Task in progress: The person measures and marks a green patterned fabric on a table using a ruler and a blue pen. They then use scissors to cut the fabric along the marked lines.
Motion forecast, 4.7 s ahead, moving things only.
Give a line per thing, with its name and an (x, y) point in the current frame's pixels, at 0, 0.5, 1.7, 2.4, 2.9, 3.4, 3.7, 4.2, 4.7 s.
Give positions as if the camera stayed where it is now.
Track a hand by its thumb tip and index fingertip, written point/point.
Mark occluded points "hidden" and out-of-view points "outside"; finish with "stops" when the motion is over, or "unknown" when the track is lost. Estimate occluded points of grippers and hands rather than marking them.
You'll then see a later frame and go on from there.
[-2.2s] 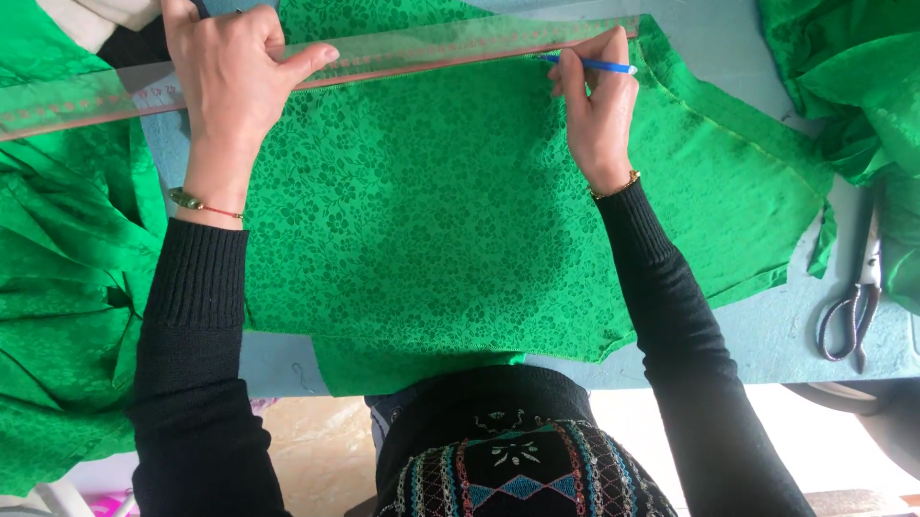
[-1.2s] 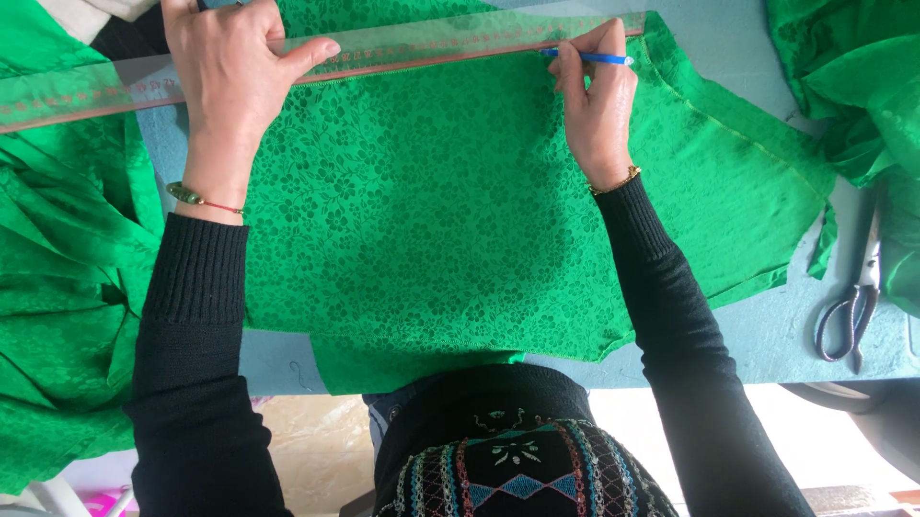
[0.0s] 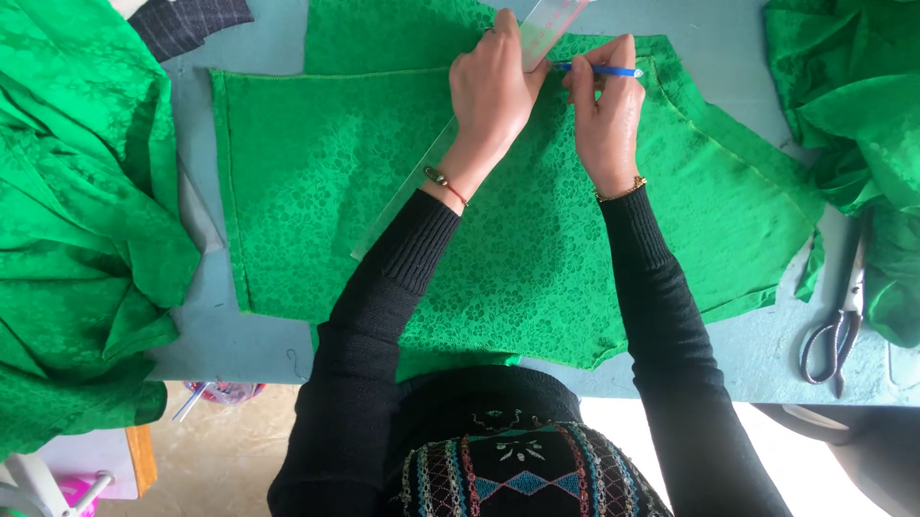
long clear ruler with red edge: (477, 103) (478, 106) (499, 136) (542, 125) (520, 77) (512, 61) (499, 69) stops
blue pen: (598, 69) (599, 69) (739, 235) (696, 203) (702, 155) (705, 111) (686, 51) (628, 48) (725, 3)
left hand: (547, 58)/(511, 36) (543, 57)/(510, 42) (547, 32)/(523, 76) (366, 20)/(367, 15) outside outside outside (290, 8)/(267, 10) (289, 15)/(268, 16)
right hand: (580, 56)/(585, 68) (581, 57)/(586, 70) (718, 211)/(693, 194) (658, 207)/(673, 168) (671, 169)/(680, 128) (701, 109)/(686, 82) (683, 38)/(659, 49) (624, 40)/(616, 45) outside

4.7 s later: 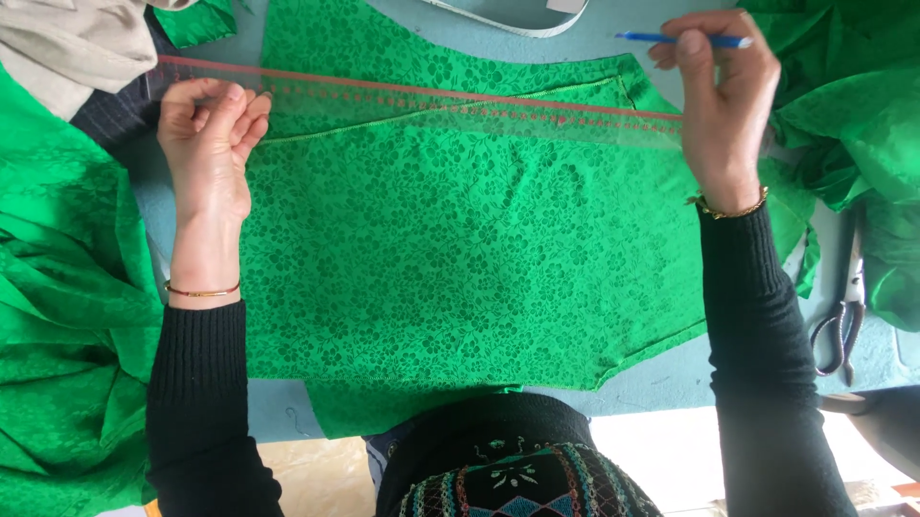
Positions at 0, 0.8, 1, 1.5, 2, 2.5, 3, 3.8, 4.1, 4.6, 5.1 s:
blue pen: (684, 39) (675, 62) (654, 73) (654, 72) (685, 65) (602, 99) (570, 104) (560, 105) (564, 104) (544, 103) (519, 98)
left hand: (241, 88)/(219, 92) (243, 85)/(224, 89) (242, 85)/(224, 91) (244, 85)/(225, 91) (243, 85)/(226, 90) (245, 84)/(225, 89) (240, 78)/(220, 82) (238, 55)/(223, 59) (240, 49)/(225, 55) (241, 37)/(224, 39) (242, 33)/(229, 36)
right hand: (695, 26)/(674, 32) (690, 50)/(674, 55) (669, 56)/(653, 68) (668, 57)/(650, 66) (707, 59)/(683, 59) (620, 92)/(600, 89) (578, 98)/(563, 98) (572, 99)/(556, 98) (574, 97)/(558, 97) (555, 97)/(540, 97) (530, 96)/(516, 95)

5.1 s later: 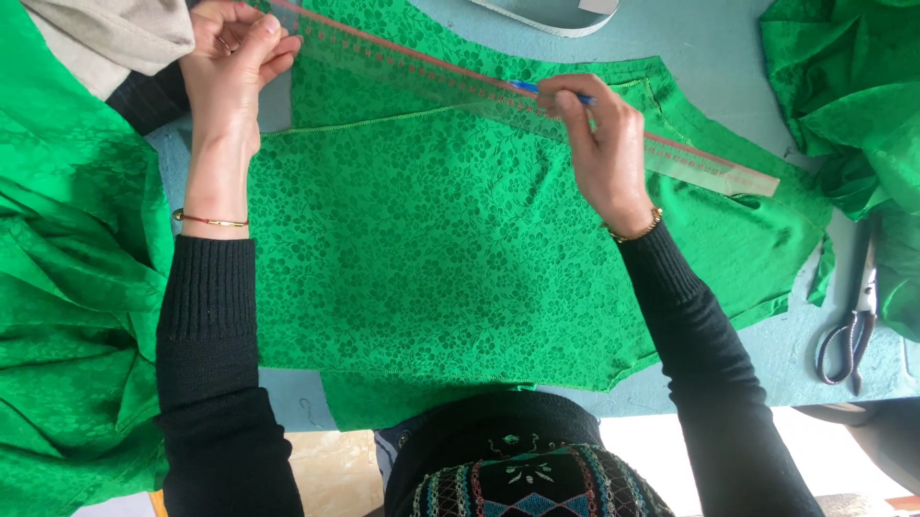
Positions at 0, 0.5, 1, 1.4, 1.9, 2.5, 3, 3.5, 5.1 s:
blue pen: (551, 92) (795, 79) (626, 102) (595, 100) (595, 99) (560, 96) (526, 86) (494, 72) hidden
left hand: (274, 18)/(260, 20) (266, 45)/(251, 45) (261, 67)/(246, 73) (261, 64)/(238, 70) (257, 67)/(236, 72) (258, 39)/(240, 40) (260, 16)/(246, 19) (269, 10)/(258, 17) (281, 9)/(287, 21)
right hand: (563, 89)/(547, 88) (829, 89)/(795, 74) (648, 93)/(626, 93) (607, 93)/(589, 94) (607, 95)/(589, 95) (573, 92)/(554, 92) (533, 85)/(516, 84) (500, 68)/(484, 67) unknown

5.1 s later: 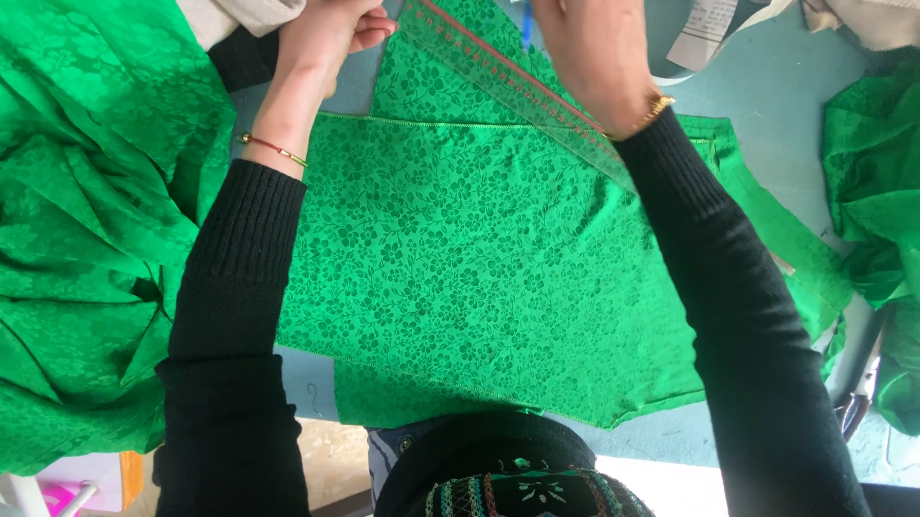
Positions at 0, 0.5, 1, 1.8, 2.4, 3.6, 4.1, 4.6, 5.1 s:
long clear ruler with red edge: (568, 126) (562, 125) (564, 126) (614, 175) (469, 336) (461, 319) (466, 314) (503, 286) (531, 316)
blue pen: hidden hidden hidden hidden (846, 288) (735, 293) (758, 289) (723, 338) (696, 380)
left hand: outside/(380, 8) outside/(384, 14) outside/(381, 2) (333, 52)/(316, 56) (289, 191)/(285, 181) (302, 198)/(296, 188) (310, 195)/(306, 185) (330, 191)/(322, 182) (316, 239)/(306, 238)

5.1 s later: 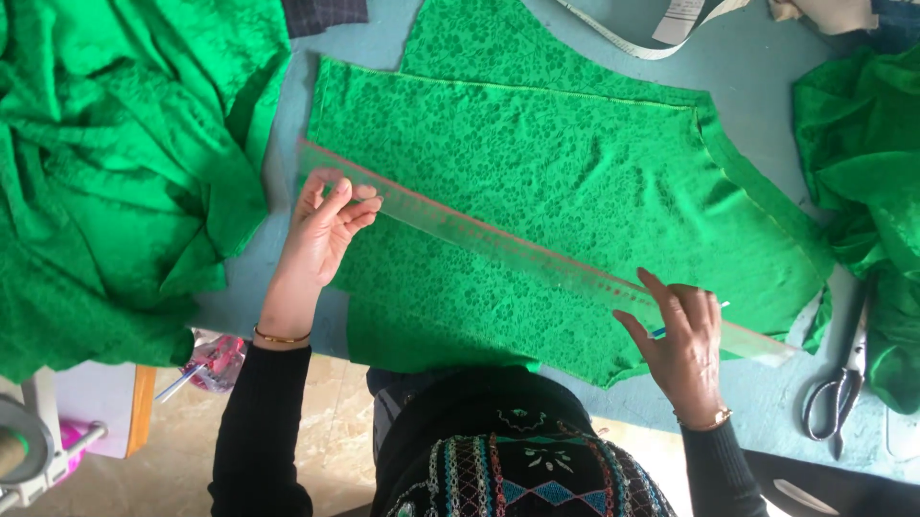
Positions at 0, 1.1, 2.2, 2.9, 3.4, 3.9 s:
long clear ruler with red edge: (535, 260) (361, 377) (390, 448) (392, 447) (371, 424) (375, 406)
blue pen: (687, 319) (488, 471) (541, 471) (474, 488) (446, 487) (449, 482)
left hand: (346, 184)/(337, 184) (390, 396)/(408, 385) (323, 416)/(328, 410) (300, 404)/(306, 402) (340, 409)/(352, 376) (314, 371)/(351, 357)
right hand: (617, 310)/(642, 273) (458, 444)/(473, 420) (503, 454)/(511, 429) (432, 500)/(434, 452) (412, 483)/(419, 447) (419, 474)/(427, 442)

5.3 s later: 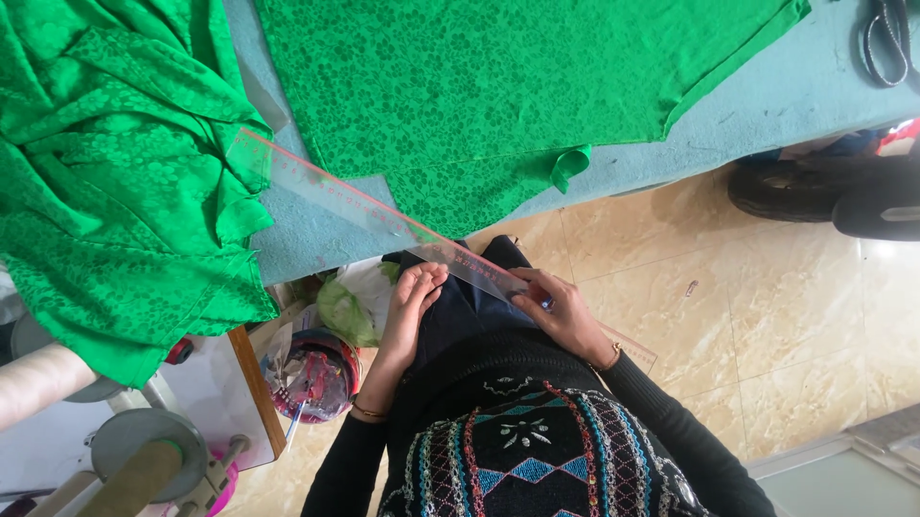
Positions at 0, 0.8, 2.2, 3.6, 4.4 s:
long clear ruler with red edge: (438, 250) (530, 165) (575, 59) (543, 4) (543, 4)
blue pen: (546, 303) (637, 220) hidden outside outside
left hand: (426, 275)/(434, 266) (475, 255)/(474, 245) (583, 74)/(577, 72) (639, 59)/(629, 49) (623, 98)/(613, 92)
right hand: (513, 303)/(511, 270) (594, 220)/(595, 191) outside/(909, 1) outside unknown

